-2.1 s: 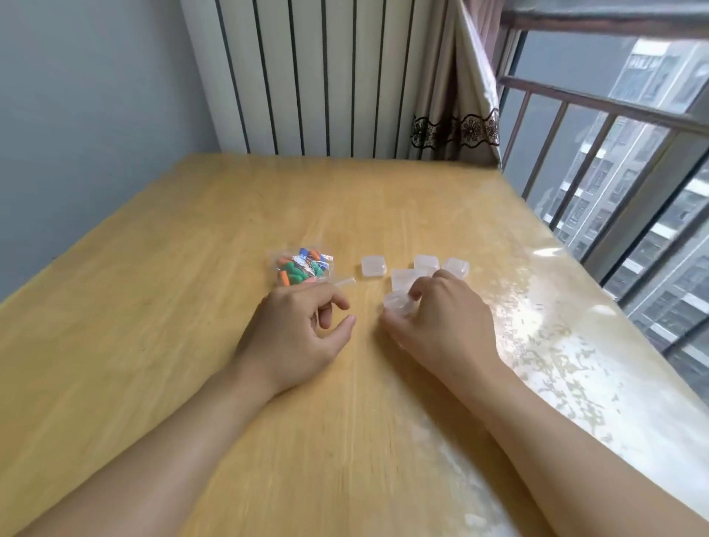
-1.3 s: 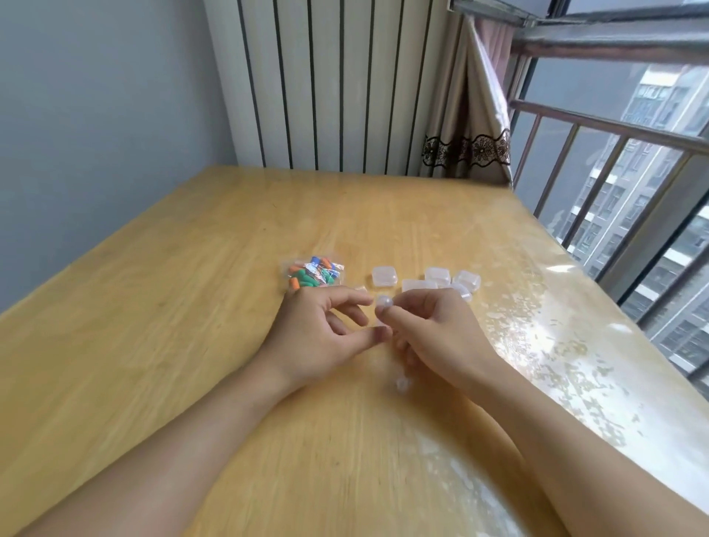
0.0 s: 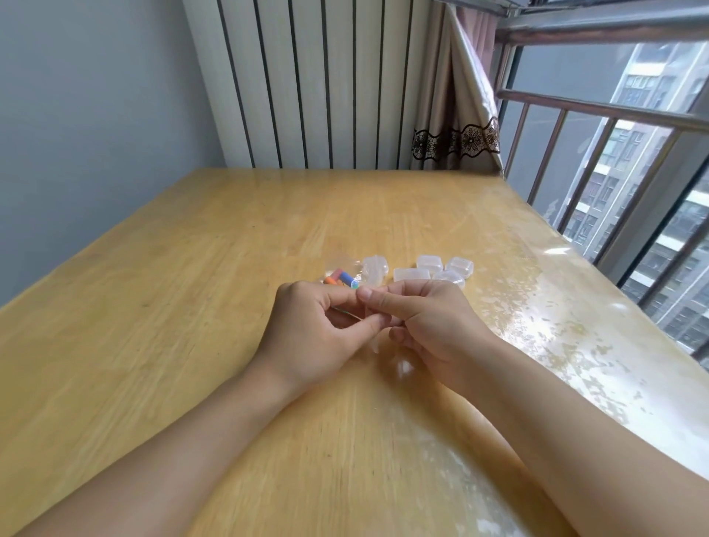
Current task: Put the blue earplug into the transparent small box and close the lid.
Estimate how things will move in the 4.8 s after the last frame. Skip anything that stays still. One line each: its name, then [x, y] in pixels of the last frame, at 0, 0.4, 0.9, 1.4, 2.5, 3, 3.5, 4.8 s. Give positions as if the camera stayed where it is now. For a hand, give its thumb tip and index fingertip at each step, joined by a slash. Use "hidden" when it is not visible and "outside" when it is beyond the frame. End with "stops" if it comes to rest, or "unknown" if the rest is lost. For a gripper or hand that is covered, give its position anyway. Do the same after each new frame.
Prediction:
small transparent box: [373, 277] [373, 277] [372, 278] hidden [387, 293] [374, 286] [370, 304] [393, 316]
clear plastic bag of earplugs: [342, 278] [342, 278] [345, 274] [343, 279] [320, 286] [304, 268] [304, 268] [332, 295]
left hand: [389, 316]/[382, 316] [354, 301]/[372, 312] [374, 310]/[375, 306] [350, 298]/[357, 316] [331, 297]/[323, 284] [373, 300]/[367, 284] [375, 318]/[371, 309] [335, 254]/[331, 257]
right hand: [356, 297]/[370, 309] [363, 301]/[361, 308] [360, 299]/[366, 307] [365, 301]/[365, 311] [382, 293]/[378, 282] [375, 289]/[373, 279] [369, 311]/[365, 306] [410, 282]/[405, 266]

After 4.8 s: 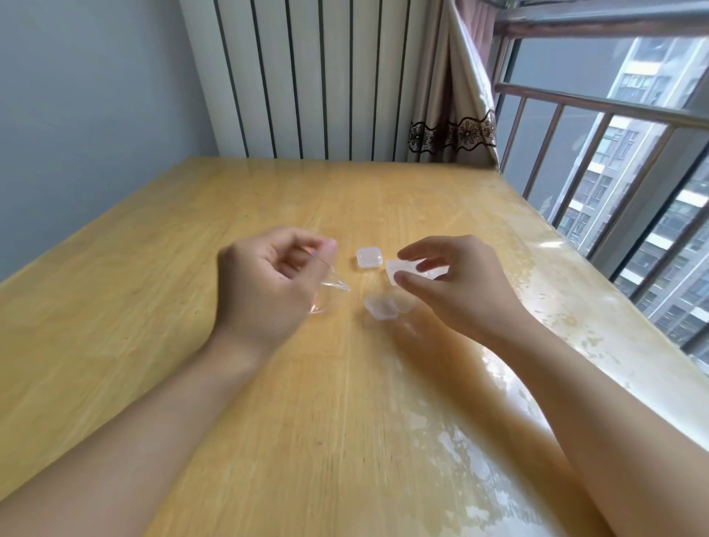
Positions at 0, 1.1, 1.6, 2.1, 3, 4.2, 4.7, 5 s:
clear plastic bag of earplugs: [326, 283] [304, 271] [317, 287] [314, 284] [328, 289] [339, 297] [341, 287] [337, 284]
blue earplug: hidden hidden hidden hidden [325, 289] [344, 291] stops
left hand: [328, 242]/[325, 246] [266, 230]/[262, 228] [292, 250]/[284, 249] [275, 247]/[278, 232] [319, 292]/[337, 289] [338, 291]/[352, 286] [356, 298]/[349, 285] [349, 301]/[347, 291]
right hand: [404, 272]/[400, 257] [336, 325]/[338, 323] [332, 328]/[344, 325] [335, 327]/[346, 320] [341, 301]/[340, 284] [359, 293]/[359, 288] [359, 293]/[360, 290] [357, 296]/[354, 287]

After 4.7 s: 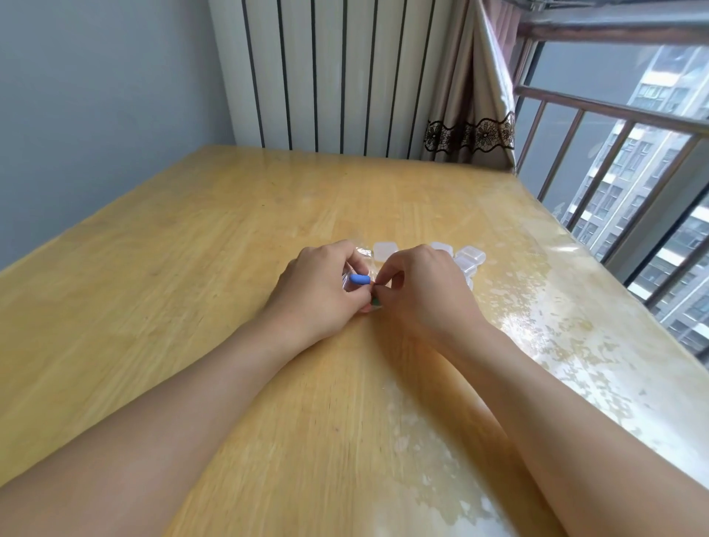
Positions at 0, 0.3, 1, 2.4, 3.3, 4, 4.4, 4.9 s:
clear plastic bag of earplugs: [360, 279] [356, 277] [359, 282] [346, 258] stops
blue earplug: [359, 279] [357, 283] [355, 283] [412, 270] [413, 276] [415, 282] stops
blue earplug: hidden hidden hidden [454, 257] [437, 273] [429, 274] [431, 284] [424, 283]
left hand: [373, 291]/[367, 278] [366, 293]/[365, 283] [360, 294]/[361, 283] [405, 277]/[416, 266] [419, 280]/[419, 261] [415, 284]/[424, 274] [412, 289]/[416, 267] [423, 298]/[420, 268]
right hand: [376, 286]/[376, 284] [374, 290]/[370, 280] [365, 295]/[372, 290] [454, 265]/[457, 258] [438, 281]/[438, 278] [431, 287]/[430, 281] [436, 287]/[432, 290] [431, 291]/[431, 283]

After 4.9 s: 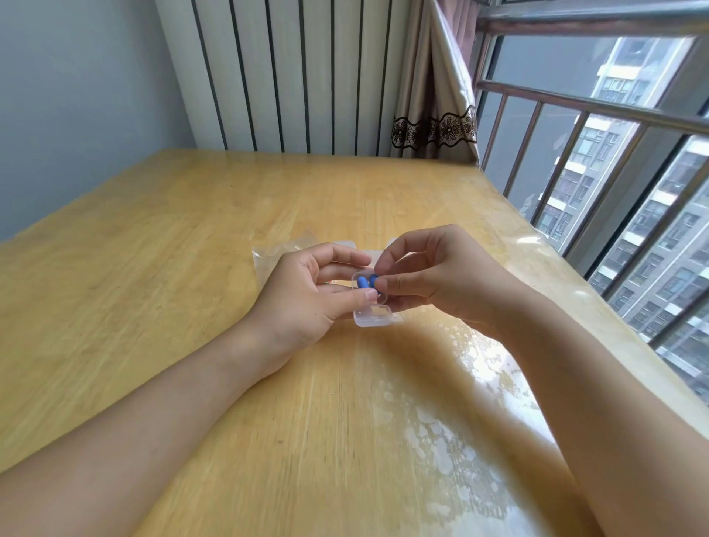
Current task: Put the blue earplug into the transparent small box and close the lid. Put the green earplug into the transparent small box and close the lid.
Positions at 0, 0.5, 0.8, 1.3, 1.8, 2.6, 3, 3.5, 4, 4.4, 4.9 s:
small transparent box: [372, 302] [368, 293] [357, 288] [351, 284] [343, 281] [358, 282] [366, 298] [507, 269] [495, 285] stops
clear plastic bag of earplugs: [271, 259] [271, 259] [271, 259] [271, 259] [271, 259] [271, 259] [271, 259] [271, 259] [297, 276] [304, 278] [306, 277]
blue earplug: [363, 282] [358, 276] [350, 269] [344, 270] [336, 270] [354, 280] [361, 294] [426, 289] [490, 284] stops
blue earplug: [374, 281] [373, 281] [365, 276] [360, 276] [351, 269] [365, 280] [372, 300] [436, 293] [499, 286] stops
left hand: [374, 297]/[371, 266] [368, 287]/[365, 261] [364, 284]/[361, 265] [359, 281]/[358, 262] [357, 286]/[357, 266] [360, 283]/[355, 248] [368, 297]/[367, 260] [356, 268]/[357, 253] [305, 294]/[291, 258] [324, 294]/[304, 275] [330, 268]/[310, 253]
right hand: [381, 289]/[382, 281] [382, 281]/[373, 279] [377, 284]/[374, 277] [366, 328]/[352, 248] [362, 290]/[354, 248] [372, 284]/[366, 267] [370, 285]/[362, 287] [501, 269]/[502, 265] [490, 251]/[477, 240] [342, 291]/[341, 284] [400, 291]/[410, 275]

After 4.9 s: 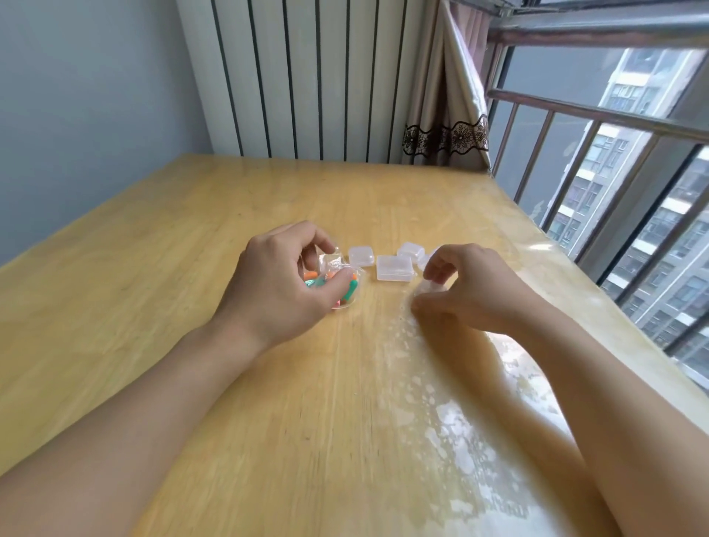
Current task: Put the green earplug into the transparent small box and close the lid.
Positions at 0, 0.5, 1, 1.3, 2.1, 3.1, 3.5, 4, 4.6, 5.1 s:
small transparent box: [428, 290] [379, 273] [377, 276] [376, 293] [375, 268] [416, 310] [417, 311] [420, 313] stops
left hand: [352, 272]/[333, 258] [387, 291]/[380, 263] [388, 293]/[384, 269] [385, 310]/[383, 287] [377, 277]/[371, 255] [394, 321]/[387, 302] [309, 257]/[312, 254] [336, 282]/[328, 298] [329, 299]/[336, 299] [329, 274]/[328, 287]
right hand: [417, 296]/[427, 280] [381, 259]/[369, 282] [375, 282]/[371, 279] [377, 295]/[369, 302] [372, 300]/[374, 244] [421, 298]/[409, 278] [361, 293]/[356, 287] [331, 299]/[353, 291] [331, 289]/[345, 311] [331, 292]/[349, 307]

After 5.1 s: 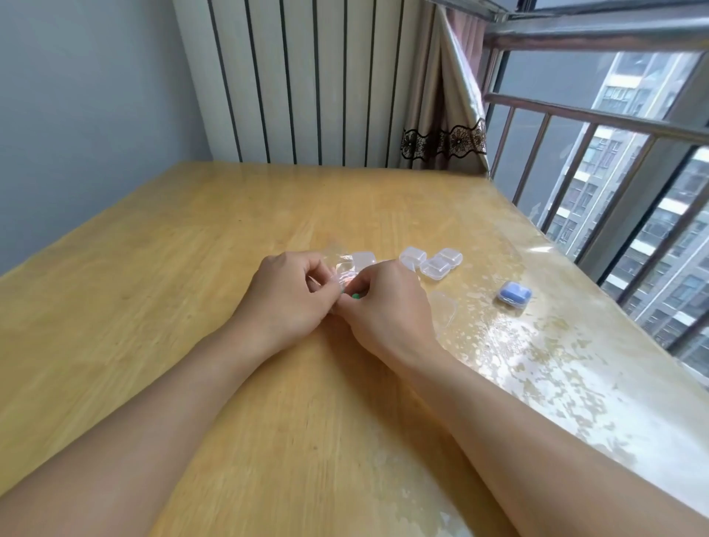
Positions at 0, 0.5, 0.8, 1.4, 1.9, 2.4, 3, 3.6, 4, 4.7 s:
small transparent box: [442, 309] [442, 309] [442, 309] [438, 326] [435, 339] [441, 336] [440, 335] [443, 334] [440, 328] [426, 304]
green earplug: hidden [379, 274] [429, 300] [414, 322] [415, 327] [415, 328] [415, 328] [416, 327] [416, 328] [403, 305]
green earplug: [358, 296] [413, 274] [421, 291] [436, 323] [443, 320] [417, 320] [426, 331] [428, 330] [427, 328] [413, 305]
left hand: [333, 280]/[331, 293] [328, 277]/[317, 286] [412, 333]/[413, 292] [405, 339]/[409, 341] [428, 335]/[425, 324] [421, 330]/[416, 321] [426, 340]/[417, 321] [426, 338]/[413, 298] [426, 349]/[416, 320] [409, 316]/[412, 303]
right hand: [335, 297]/[353, 313] [383, 275]/[386, 280] [431, 304]/[441, 315] [415, 331]/[419, 337] [433, 335]/[434, 320] [421, 328]/[425, 323] [448, 321]/[447, 312] [435, 305]/[440, 281] [428, 341]/[412, 312] [408, 314]/[413, 299]

